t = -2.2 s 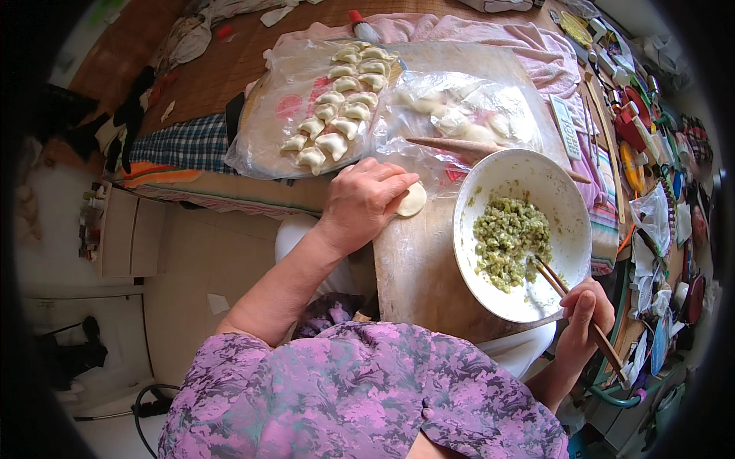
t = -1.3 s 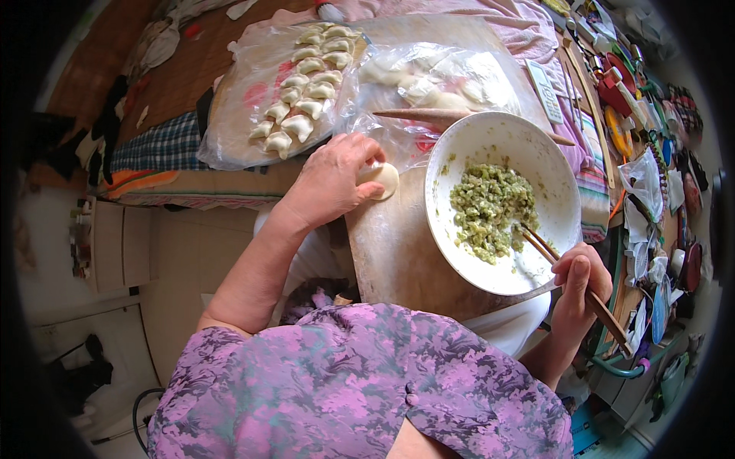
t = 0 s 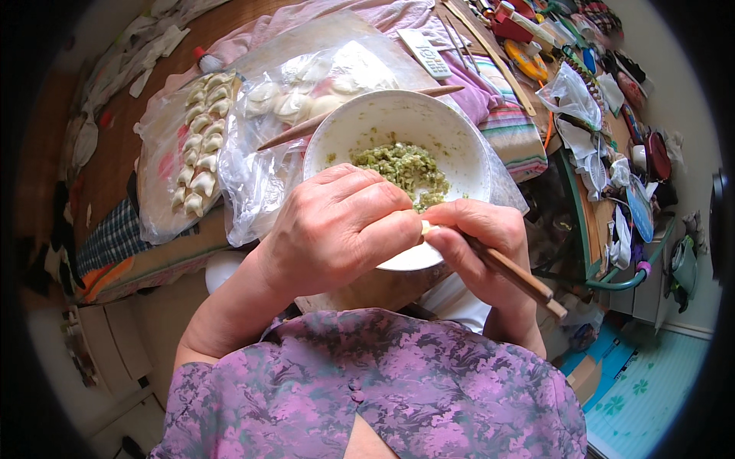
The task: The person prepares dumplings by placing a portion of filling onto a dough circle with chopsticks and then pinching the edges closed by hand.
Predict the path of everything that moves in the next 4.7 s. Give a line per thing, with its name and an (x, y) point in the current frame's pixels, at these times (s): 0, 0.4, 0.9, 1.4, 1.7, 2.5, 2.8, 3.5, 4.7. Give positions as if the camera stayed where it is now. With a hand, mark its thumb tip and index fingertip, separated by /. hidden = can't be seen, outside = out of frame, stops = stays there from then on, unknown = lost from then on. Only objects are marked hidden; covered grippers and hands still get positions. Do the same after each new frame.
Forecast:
pair of wooden chopsticks: (488, 255) (487, 248) (491, 240) (494, 238) (495, 241) (517, 218) (520, 222) (521, 212) (520, 193)
round dumpling wrapper: (424, 229) (427, 230) (424, 227) (424, 206) (418, 210) (297, 190) (329, 206) (335, 213) (336, 191)
round dumpling wrapper: (321, 226) (355, 230) (401, 235) (286, 245) (286, 240) stops
left hand: (403, 238)/(400, 227) (412, 244)/(407, 237) (388, 247)/(374, 245) (278, 238)/(279, 220) (296, 226)/(287, 189) (287, 191)/(289, 176) (313, 198)/(338, 175) (320, 197)/(348, 180) (313, 173)/(349, 158)
right hand: (423, 239)/(430, 222) (431, 232)/(435, 228) (439, 213)/(442, 210) (446, 209)/(448, 203) (442, 216)/(443, 205) (516, 188)/(494, 212) (508, 194)/(497, 212) (527, 191)/(506, 206) (557, 172)/(518, 192)

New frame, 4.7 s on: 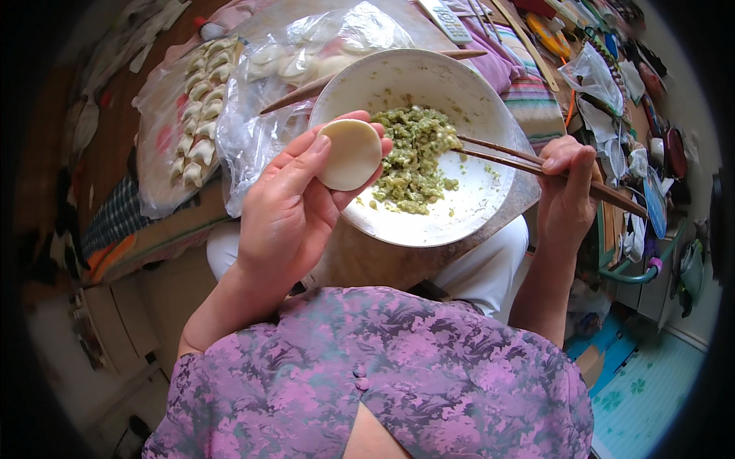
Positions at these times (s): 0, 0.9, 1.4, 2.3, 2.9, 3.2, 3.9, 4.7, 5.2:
pair of wooden chopsticks: (551, 171) (543, 172) (548, 171) (536, 165) (540, 171) (538, 167) (536, 174) (525, 160) (515, 177)
round dumpling wrapper: (347, 154) (348, 169) (354, 162) (375, 146) (391, 134) (453, 151) (417, 153) (417, 159) (414, 160)
portion of green filling: hidden hidden hidden (432, 136) (440, 160) (441, 169) (413, 148) (413, 157) (413, 156)
right hand: (592, 152)/(548, 169) (530, 134)/(516, 161) (591, 156)/(544, 169) (541, 140)/(516, 160) (599, 145)/(564, 175) (581, 128)/(557, 162) (620, 165)/(575, 182) (601, 151)/(556, 155) (595, 160)/(549, 148)

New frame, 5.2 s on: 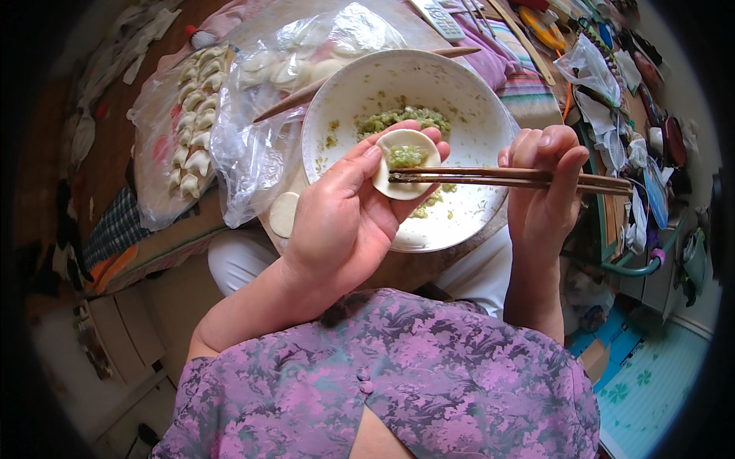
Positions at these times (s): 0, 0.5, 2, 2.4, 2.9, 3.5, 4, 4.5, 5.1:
pair of wooden chopsticks: (511, 177) (519, 177) (516, 215) (513, 216) (513, 215) (486, 246) (486, 255) (487, 250) (481, 252)
round dumpling wrapper: (407, 164) (411, 167) (415, 157) (411, 169) (406, 178) (415, 189) (422, 200) (426, 201) (424, 215)
left hand: (375, 142)/(417, 122) (374, 142)/(420, 122) (421, 188)/(428, 119) (413, 169)/(432, 139) (384, 172)/(408, 146) (387, 178)/(411, 155) (410, 191)/(432, 172) (419, 197)/(441, 166) (418, 203)/(431, 187)
right hand: (593, 156)/(545, 145) (603, 157)/(555, 147) (442, 171)/(456, 160) (438, 175)/(453, 161) (442, 186)/(455, 172) (422, 213)/(448, 207) (424, 215)/(455, 215) (432, 208)/(463, 212) (424, 222)/(460, 218)

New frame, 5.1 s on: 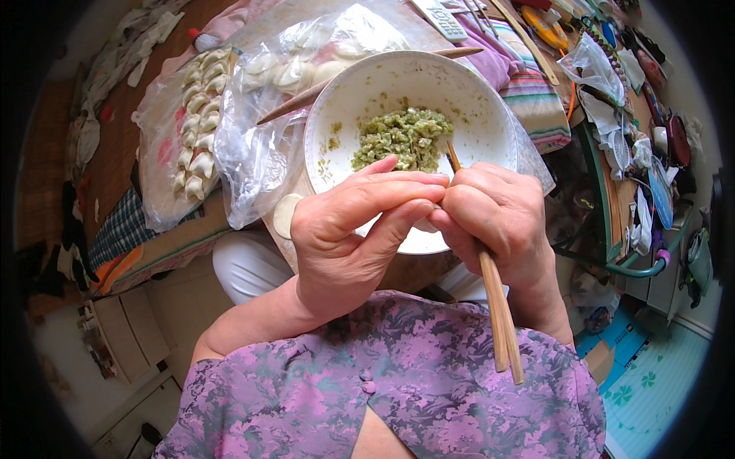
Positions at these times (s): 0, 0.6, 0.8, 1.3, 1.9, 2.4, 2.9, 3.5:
pair of wooden chopsticks: (485, 255) (497, 256) (504, 252) (505, 252) (493, 250) (506, 232) (509, 235) (500, 239)
round dumpling wrapper: (427, 218) (428, 211) (432, 205) (431, 208) (431, 208) (424, 176) (429, 169) (434, 171)
left hand: (421, 206)/(435, 190) (409, 194)/(425, 181) (413, 191)/(433, 182) (407, 188)/(428, 172) (415, 188)/(432, 175) (392, 163)/(422, 140) (394, 172)/(396, 107) (400, 178)/(390, 105)
right hand: (427, 224)/(463, 220) (432, 218)/(467, 223) (437, 202)/(469, 210) (438, 205)/(469, 212) (425, 213)/(453, 209) (438, 186)/(466, 196) (437, 189)/(471, 200) (423, 212)/(466, 213)

